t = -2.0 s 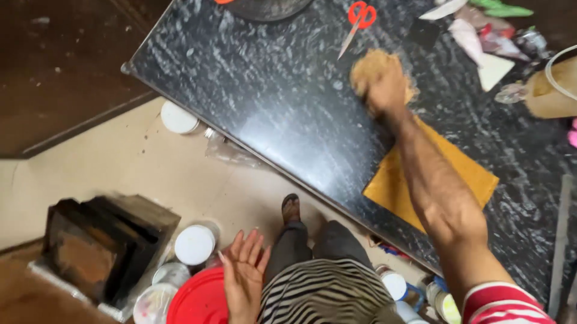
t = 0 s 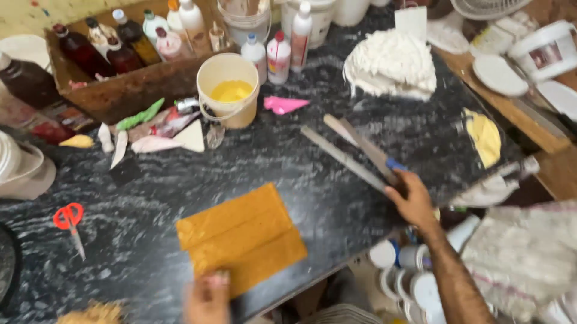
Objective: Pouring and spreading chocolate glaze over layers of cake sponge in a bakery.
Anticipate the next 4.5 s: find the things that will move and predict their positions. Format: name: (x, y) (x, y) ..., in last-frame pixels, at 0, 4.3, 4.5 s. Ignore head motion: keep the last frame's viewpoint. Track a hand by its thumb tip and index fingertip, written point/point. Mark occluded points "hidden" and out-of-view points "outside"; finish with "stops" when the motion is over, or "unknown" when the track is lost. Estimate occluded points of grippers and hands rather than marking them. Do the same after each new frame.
long knife with brown handle: (377, 157) (349, 175) (349, 175)
large white syrup bucket: hidden (451, 70) (460, 125)
left hand: (254, 274)/(243, 266) (322, 154)/(319, 166) (333, 165)/(329, 175)
right hand: (384, 188)/(391, 170) (546, 43)/(513, 43) (529, 105)/(505, 98)

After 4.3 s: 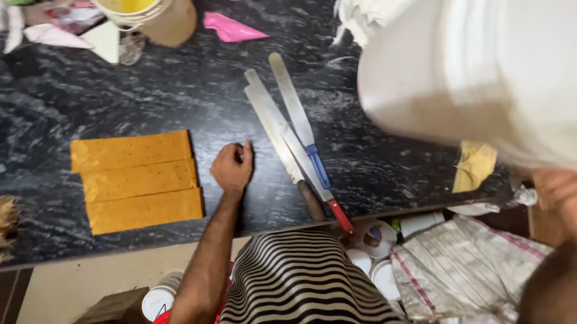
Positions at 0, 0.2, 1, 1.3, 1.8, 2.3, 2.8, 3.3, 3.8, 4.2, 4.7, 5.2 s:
large white syrup bucket: (478, 76) (447, 155) (350, 112) (350, 112) (350, 112) (350, 112) (350, 112) (350, 112) (350, 112) (350, 112) (445, 159) (460, 178)
small white pail with handle: hidden hidden (417, 320) (417, 320) (417, 320) outside outside outside (251, 251) (266, 229) (275, 221) (275, 221)
small clear plastic cup: hidden hidden hidden hidden hidden hidden outside (349, 312) (369, 272) (494, 192) (456, 182) (448, 195)
left hand: (246, 143)/(239, 156) (255, 160)/(248, 169) (305, 242)/(292, 221) (290, 242)/(275, 220) unknown
right hand: (558, 156)/(527, 115) (480, 220)/(472, 183) (346, 304)/(356, 297) outside outside outside outside (268, 317)/(284, 278) (399, 282)/(415, 267) (522, 203)/(543, 162) (474, 189)/(475, 158) (455, 198)/(455, 173)

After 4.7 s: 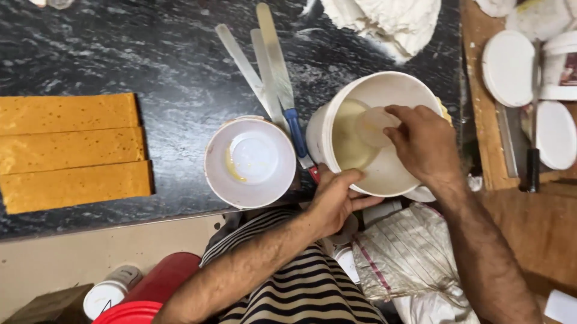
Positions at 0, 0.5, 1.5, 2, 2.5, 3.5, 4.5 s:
large white syrup bucket: (377, 134) (386, 149) (397, 125) (409, 122) (411, 114) (400, 151) (396, 107)
small clear plastic cup: (377, 127) (371, 135) (361, 150) (332, 143) (298, 153) hidden (402, 131)
left hand: (363, 173)/(351, 159) (355, 206)/(335, 164) (358, 190)/(351, 158) (364, 190)/(335, 151) (364, 190)/(329, 147) (360, 213)/(340, 164) (373, 168)/(353, 146)
right hand: (387, 131)/(389, 110) (378, 147)/(379, 129) (381, 158)/(379, 134) (352, 154)/(353, 128) (316, 171)/(310, 165) (362, 154)/(365, 146) (423, 144)/(427, 123)

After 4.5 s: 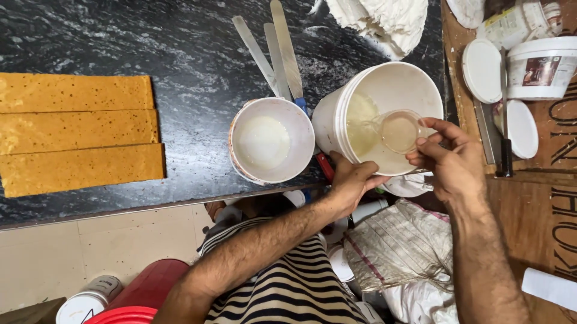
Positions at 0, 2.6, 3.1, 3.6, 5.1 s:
large white syrup bucket: (380, 119) hidden hidden hidden (368, 153)
white bottle cap: hidden outside outside hidden (38, 56)
left hand: (374, 166)/(352, 148) outside outside outside outside

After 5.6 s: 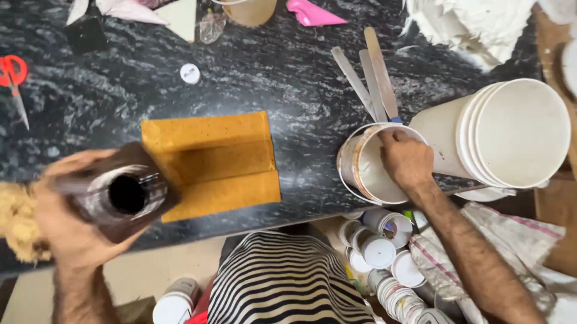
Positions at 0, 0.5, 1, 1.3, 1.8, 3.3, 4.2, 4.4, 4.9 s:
small clear plastic cup: hidden (386, 172) (382, 176) (380, 174) (383, 173) (383, 176) (380, 178) (389, 179) (428, 175)
brown chocolate syrup bottle: (122, 191) (325, 186) (381, 172) (382, 164) (371, 158) (331, 165) (322, 178) (304, 179) (327, 136)
left hand: (156, 201)/(98, 155) (299, 185)/(330, 142) (372, 163)/(391, 144) (370, 157)/(385, 145) (359, 155)/(384, 144) (330, 162)/(366, 155) (326, 213)/(327, 161) (305, 205)/(322, 162) (333, 173)/(317, 125)
right hand: (382, 152)/(378, 141) (398, 176)/(394, 157) (395, 184)/(395, 165) (392, 182)/(392, 164) (394, 181)/(393, 163) (396, 185)/(394, 166) (394, 185)/(392, 167) (408, 186)/(407, 166) (441, 185)/(450, 173)

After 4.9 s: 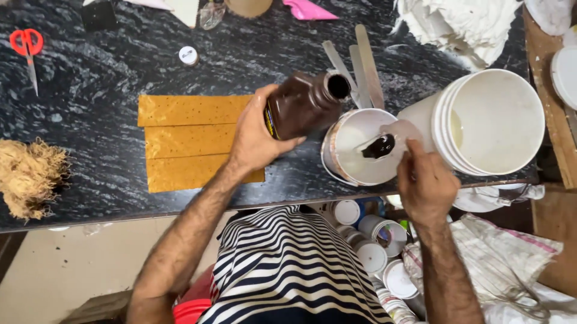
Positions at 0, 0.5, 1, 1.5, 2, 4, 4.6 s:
brown chocolate syrup bottle: (298, 108) (37, 40) (2, 59) (16, 58) (16, 58) (16, 58) outside
white bottle cap: (188, 56) (188, 56) (188, 56) (188, 56) (188, 56) outside hidden
left hand: (299, 140)/(281, 89) (96, 72)/(10, 38) (38, 67)/outside outside outside outside outside
right hand: (407, 154)/(412, 139) (349, 145)/(341, 134) (368, 153)/(364, 145) (367, 150)/(367, 138) (350, 164)/(349, 155) (401, 133)/(399, 116) (398, 168)/(394, 154)

